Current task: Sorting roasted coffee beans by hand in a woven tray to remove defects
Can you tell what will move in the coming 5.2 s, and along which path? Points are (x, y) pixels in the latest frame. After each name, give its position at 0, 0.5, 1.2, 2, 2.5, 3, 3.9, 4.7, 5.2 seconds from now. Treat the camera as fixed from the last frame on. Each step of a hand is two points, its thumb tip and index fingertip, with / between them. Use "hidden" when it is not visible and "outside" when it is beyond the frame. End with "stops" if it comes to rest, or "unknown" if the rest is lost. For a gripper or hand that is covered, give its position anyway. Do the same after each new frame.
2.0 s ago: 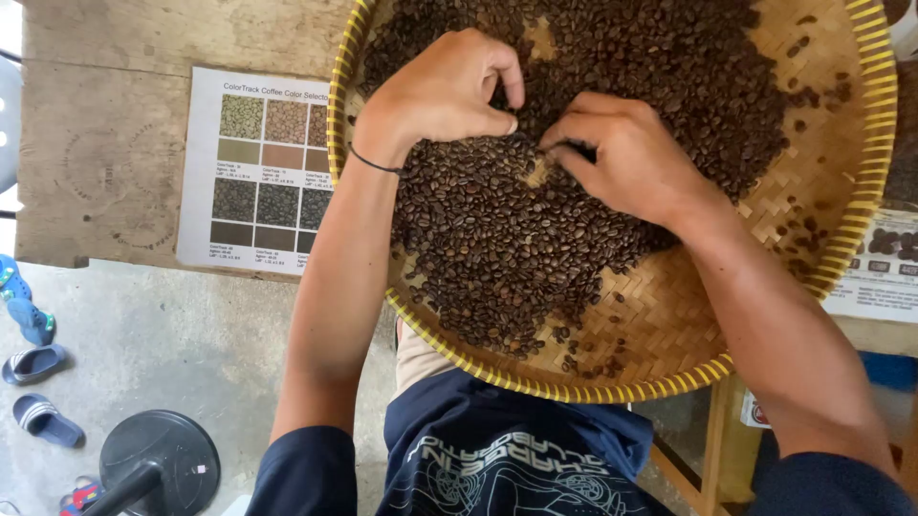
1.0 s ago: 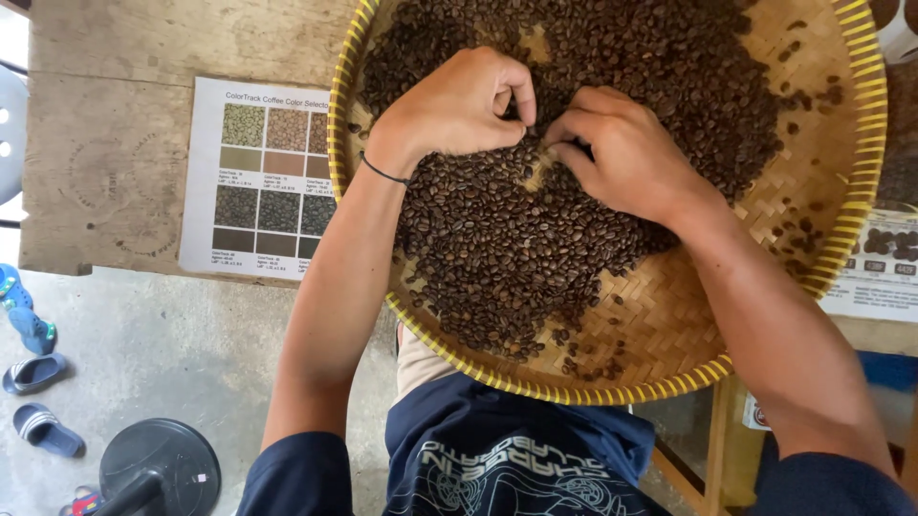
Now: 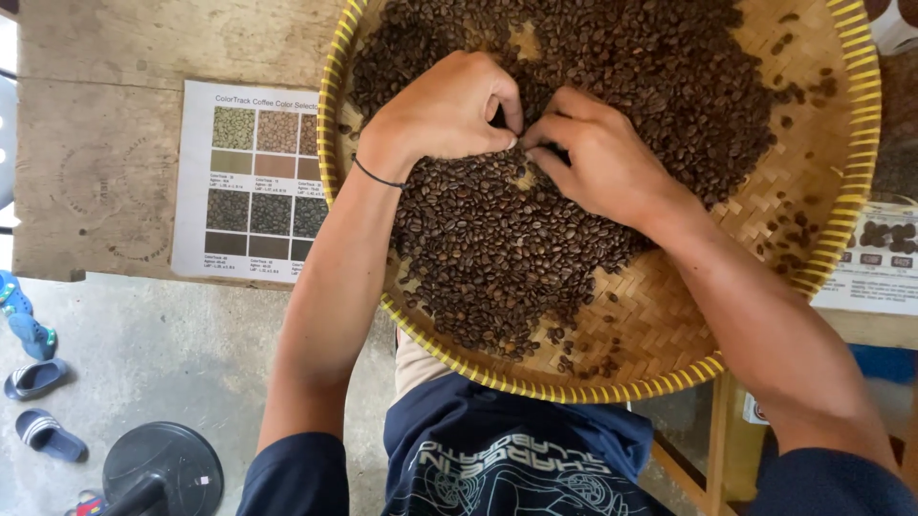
left hand: (500, 138)/(514, 137) (505, 150)/(515, 149) (556, 87)/(537, 103) (497, 1)/(491, 73) (466, 21)/(455, 71) (483, 18)/(476, 62) (434, 210)/(438, 203) (413, 118)/(427, 124) (411, 135)/(435, 135)
right hand: (533, 154)/(526, 139) (546, 155)/(541, 141) (582, 97)/(588, 89) (501, 179)/(486, 180) (486, 259)/(444, 255) (540, 132)/(520, 106) (500, 178)/(478, 166) (447, 230)/(436, 221) (503, 182)/(489, 175)

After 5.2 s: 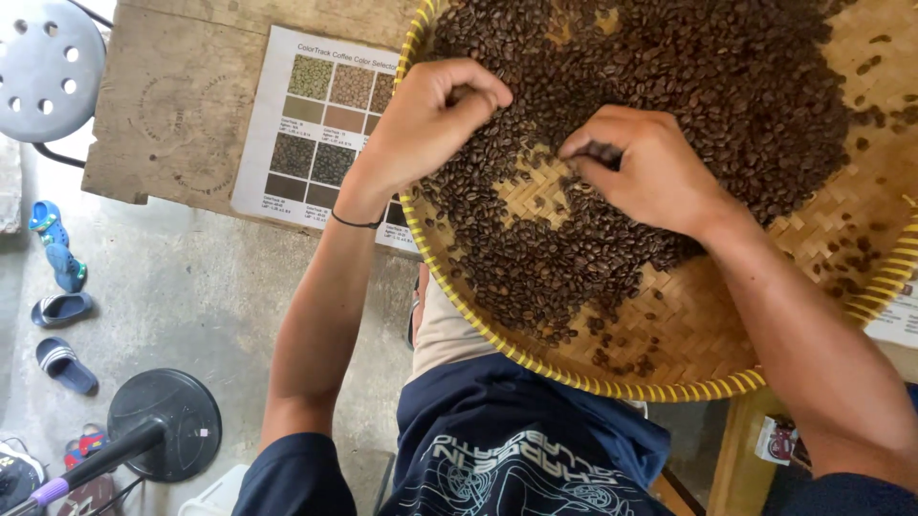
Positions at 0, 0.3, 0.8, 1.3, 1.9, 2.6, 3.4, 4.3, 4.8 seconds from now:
small handful of light brown defective coffee beans: hidden hidden hidden hidden outside hidden hidden (562, 2) (576, 19)
left hand: (493, 101)/(516, 105) (494, 150)/(501, 153) (496, 161)/(489, 156) (521, 118)/(519, 130) outside (579, 62)/(604, 67) (552, 104)/(561, 101) outside outside
right hand: (572, 162)/(559, 154) (605, 149)/(589, 143) (615, 146)/(601, 136) (543, 268)/(535, 232) (641, 169)/(573, 160) (658, 102)/(651, 72) (661, 91)/(655, 67) (686, 79)/(678, 54) (669, 97)/(659, 86)

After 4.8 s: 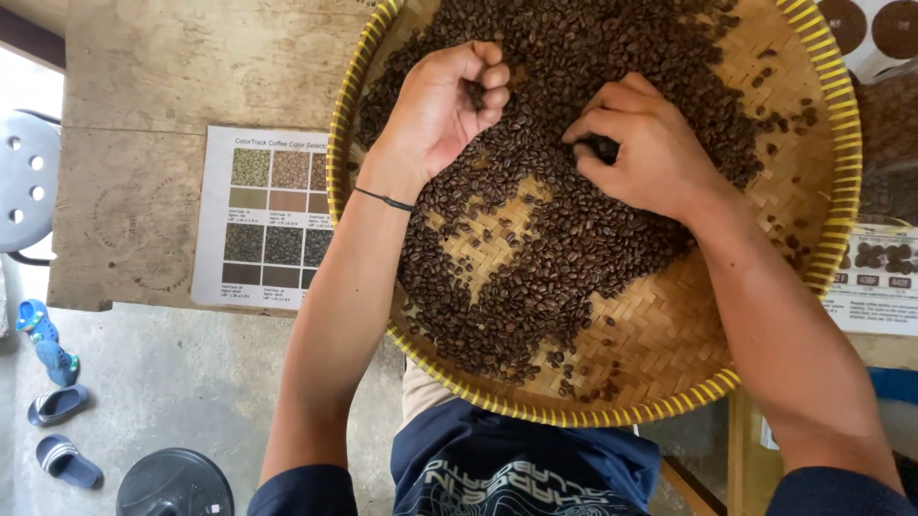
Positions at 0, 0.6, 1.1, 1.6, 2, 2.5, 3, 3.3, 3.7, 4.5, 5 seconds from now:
small handful of light brown defective coffee beans: (475, 95) (527, 93) hidden hidden hidden hidden hidden hidden hidden hidden hidden
left hand: (486, 76)/(492, 64) (496, 35)/(560, 42) (730, 164)/(700, 67) (731, 173)/(706, 58) (640, 189)/(612, 106) (618, 227)/(604, 146) (612, 232)/(600, 149) (599, 240)/(596, 155) (538, 172)/(502, 106) (506, 164)/(501, 150) (516, 170)/(506, 154)
right hand: (577, 146)/(566, 137) (620, 80)/(583, 73) (615, 88)/(556, 113) (611, 127)/(593, 182) (832, 96)/(782, 182) outside outside (641, 172)/(659, 107) (530, 217)/(544, 144) (573, 215)/(543, 199) (578, 201)/(562, 201)

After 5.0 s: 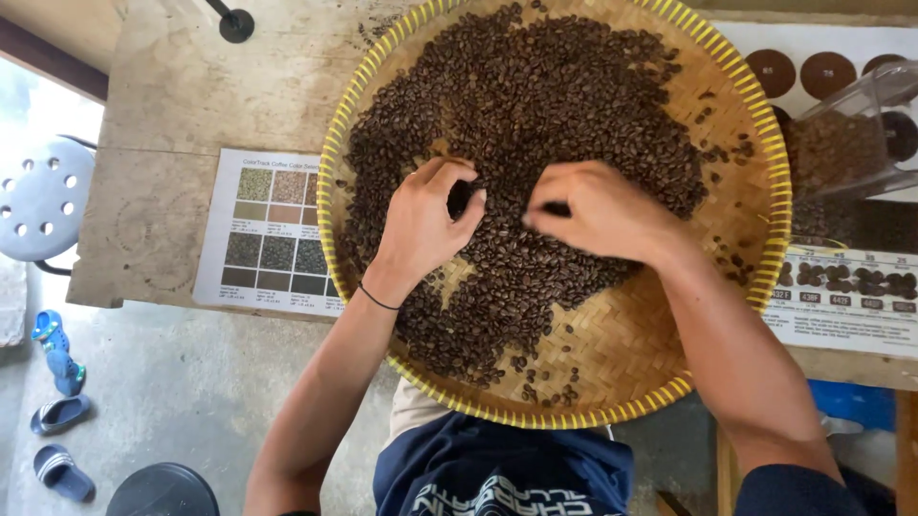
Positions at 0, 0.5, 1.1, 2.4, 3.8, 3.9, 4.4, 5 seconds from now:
left hand: (483, 191)/(475, 177) (500, 140)/(501, 120) (483, 147)/(489, 147) (516, 185)/(519, 184) (449, 122)/(462, 128) (451, 122)/(464, 130) (449, 114)/(483, 115) (427, 107)/(449, 110)
right hand: (536, 219)/(524, 219) (517, 138)/(511, 118) (537, 152)/(537, 148) (562, 169)/(555, 171) (528, 143)/(523, 140) (534, 141)/(530, 136) (547, 96)/(551, 127) (505, 148)/(509, 148)

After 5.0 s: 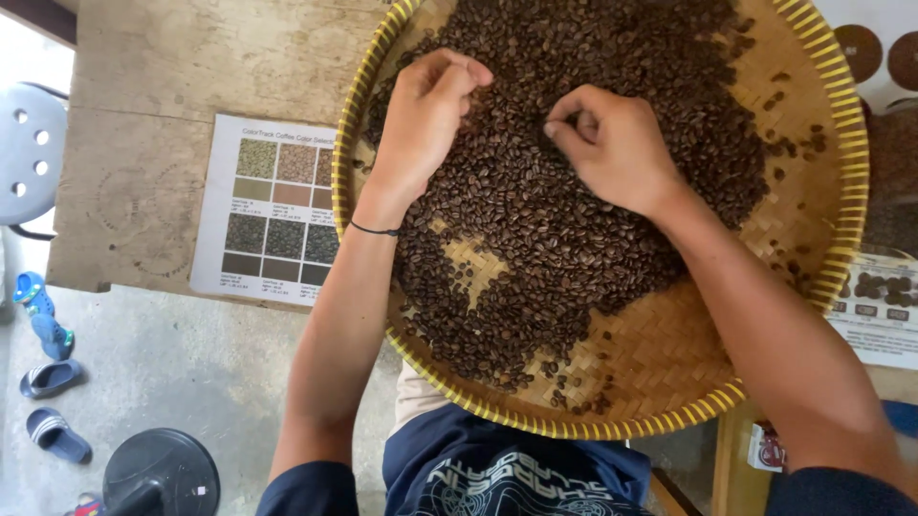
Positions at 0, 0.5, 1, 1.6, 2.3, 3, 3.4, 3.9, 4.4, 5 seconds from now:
left hand: (467, 78)/(492, 82) (480, 124)/(487, 119) (484, 109)/(492, 123) (445, 50)/(439, 98) (501, 132)/(505, 121) (550, 46)/(552, 33) (545, 23)/(530, 36) (520, 21)/(529, 30) (537, 72)/(546, 77) (548, 82)/(545, 95)
right hand: (550, 130)/(555, 130) (602, 122)/(597, 112) (623, 83)/(612, 106) (608, 90)/(626, 122) (540, 204)/(534, 196) (557, 156)/(572, 147) (560, 168)/(573, 159) (670, 77)/(674, 50) (568, 139)/(562, 122) (581, 177)/(558, 175)

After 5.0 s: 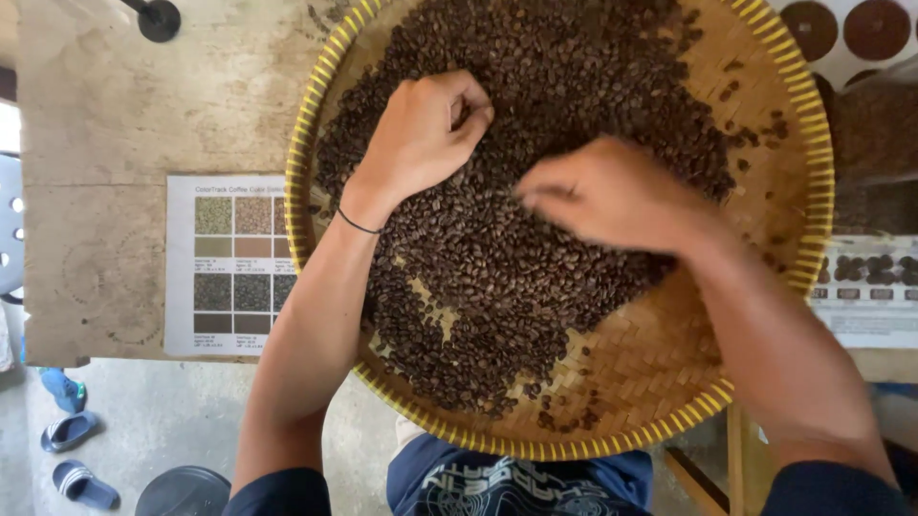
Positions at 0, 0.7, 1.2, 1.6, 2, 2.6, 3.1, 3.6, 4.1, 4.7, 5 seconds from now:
left hand: (487, 111)/(486, 124) (501, 218)/(513, 216) (500, 207)/(513, 207) (515, 190)/(510, 197) (528, 166)/(535, 172) (519, 120)/(517, 140) (472, 111)/(477, 120) (486, 118)/(487, 144) (474, 257)/(484, 256) (482, 234)/(480, 240) (455, 195)/(469, 212)
right hand: (532, 205)/(510, 203) (549, 202)/(531, 204) (532, 212)/(517, 205) (533, 203)/(534, 203) (563, 153)/(566, 157) (550, 133)/(563, 149) (498, 240)/(486, 234) (497, 243)/(492, 244) (543, 158)/(565, 186) (503, 176)/(533, 217) (493, 268)/(478, 262)

